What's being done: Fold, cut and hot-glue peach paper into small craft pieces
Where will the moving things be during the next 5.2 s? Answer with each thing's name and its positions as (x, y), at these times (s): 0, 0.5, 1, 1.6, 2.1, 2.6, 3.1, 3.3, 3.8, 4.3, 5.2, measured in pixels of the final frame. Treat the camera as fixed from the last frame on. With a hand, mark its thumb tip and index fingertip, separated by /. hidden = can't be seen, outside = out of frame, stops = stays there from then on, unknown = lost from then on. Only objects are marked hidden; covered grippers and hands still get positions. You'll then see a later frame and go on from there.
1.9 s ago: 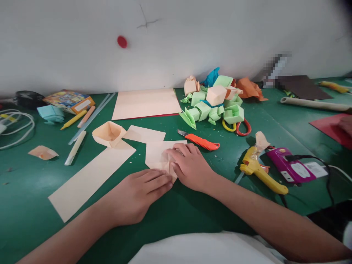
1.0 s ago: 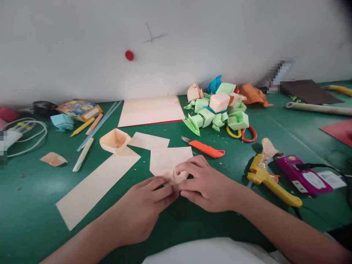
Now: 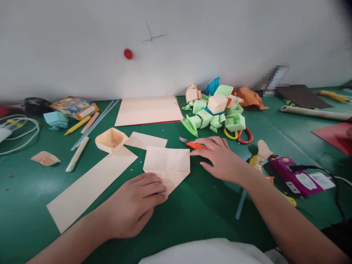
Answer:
peach origami paper square: (167, 167) (173, 173) (171, 173) (170, 171) (170, 170) (170, 169) (170, 169) (170, 169) (171, 170) (173, 176) (166, 174)
left hand: (154, 200)/(171, 200) (151, 195)/(158, 200) (151, 189)/(168, 186) (156, 193)/(172, 187) (160, 202)/(178, 198) (160, 206)/(179, 201) (160, 207)/(179, 201) (160, 208)/(178, 203) (159, 208)/(179, 201) (164, 221)/(171, 208) (150, 184)/(160, 182)
right hand: (204, 161)/(191, 156) (198, 167)/(187, 174) (189, 186)/(187, 190) (175, 172)/(177, 172) (177, 172)/(177, 171) (176, 172)/(178, 171) (174, 174)/(175, 168) (176, 189)/(174, 190) (192, 168)/(197, 176) (200, 163)/(186, 153) (180, 193)/(176, 186)

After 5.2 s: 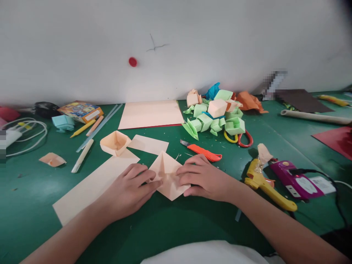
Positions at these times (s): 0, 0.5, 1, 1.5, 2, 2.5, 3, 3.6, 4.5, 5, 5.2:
left hand: (152, 185)/(162, 183) (151, 186)/(162, 183) (153, 189)/(164, 183) (160, 197)/(170, 196) (157, 205)/(176, 202) (157, 206)/(174, 202) (157, 210)/(174, 203) (157, 207)/(175, 201) stops
right hand: (181, 194)/(178, 188) (190, 207)/(175, 195) (181, 192)/(179, 196) (176, 182)/(166, 171) (174, 178)/(166, 169) (173, 178)/(167, 171) (174, 177)/(168, 173) (178, 180)/(171, 182) (181, 187)/(174, 189) (190, 184)/(189, 189) (192, 181)/(191, 187)

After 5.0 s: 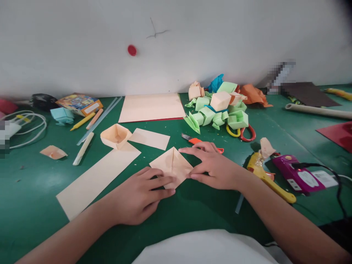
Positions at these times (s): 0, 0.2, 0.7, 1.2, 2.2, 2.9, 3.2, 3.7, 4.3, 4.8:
left hand: (158, 197)/(176, 193) (158, 197)/(176, 193) (158, 197)/(175, 193) (157, 192)/(170, 193) (160, 188)/(171, 185) (161, 194)/(175, 189) (161, 194)/(174, 188) (161, 195)/(174, 188) (155, 194)/(161, 197) (155, 196)/(158, 200)
right hand: (191, 176)/(190, 181) (193, 174)/(192, 180) (200, 166)/(198, 171) (192, 177)/(180, 167) (184, 178)/(186, 177) (183, 177)/(181, 173) (188, 188)/(184, 190) (198, 182)/(197, 188) (196, 183)/(192, 186) (194, 187)/(181, 183)

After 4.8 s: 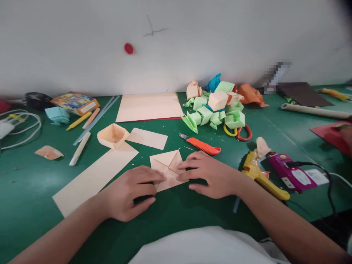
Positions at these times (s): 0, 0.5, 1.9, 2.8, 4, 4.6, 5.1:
left hand: (152, 197)/(155, 200) (159, 191)/(167, 186) (154, 169)/(162, 168) (162, 193)/(167, 175) (154, 194)/(170, 176) (160, 169)/(155, 176) (160, 164)/(167, 163)
right hand: (191, 187)/(178, 183) (182, 191)/(173, 177) (184, 165)/(176, 164) (195, 175)/(179, 174) (193, 182)/(183, 172) (185, 166)/(187, 174) (185, 164)/(175, 154)

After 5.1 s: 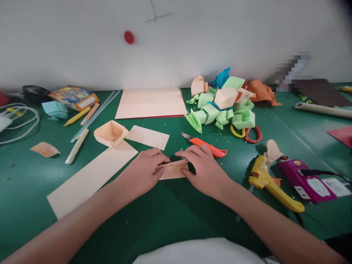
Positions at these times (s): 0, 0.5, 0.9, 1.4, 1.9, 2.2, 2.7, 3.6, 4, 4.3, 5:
peach origami paper square: (172, 169) (176, 175) (173, 179) (171, 178) (171, 178) (167, 184) (169, 180) (166, 176) (166, 174) (165, 173) (168, 171)
left hand: (160, 165)/(168, 164) (162, 172)/(167, 175) (164, 183)/(168, 180) (157, 204)/(170, 181) (161, 206)/(170, 178) (157, 188)/(166, 171) (147, 176)/(160, 168) (159, 189)/(161, 181) (160, 195)/(171, 192) (153, 191)/(168, 187) (156, 188)/(166, 186)
right hand: (187, 166)/(177, 155) (189, 170)/(179, 173) (194, 185)/(180, 188) (198, 191)/(179, 186) (188, 187)/(179, 188) (180, 185)/(173, 181) (182, 176)/(170, 177) (181, 183)/(175, 169) (178, 188)/(176, 173) (185, 186)/(173, 177) (184, 184)/(185, 190)

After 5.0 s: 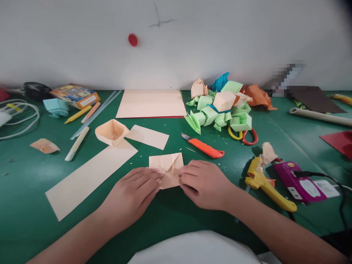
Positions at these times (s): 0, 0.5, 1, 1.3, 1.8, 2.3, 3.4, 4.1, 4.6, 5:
peach origami paper square: (167, 170) (166, 166) (165, 164) (165, 164) (162, 162) (160, 160) (157, 163) (159, 160) (159, 168) (162, 176)
left hand: (156, 185)/(166, 184) (152, 175)/(158, 173) (153, 173)/(157, 165) (151, 171)/(154, 161) (150, 170)/(157, 165) (149, 170)/(154, 164) (157, 198)/(154, 175) (155, 198)/(169, 179) (148, 191)/(159, 177) (153, 176)/(156, 163)
right hand: (183, 183)/(184, 188) (182, 171)/(173, 169) (181, 167)/(177, 166) (180, 173)/(174, 160) (180, 163)/(170, 157) (182, 164)/(169, 162) (174, 179)/(165, 167) (175, 182)/(168, 164) (179, 180)/(172, 175) (175, 180)/(171, 182)

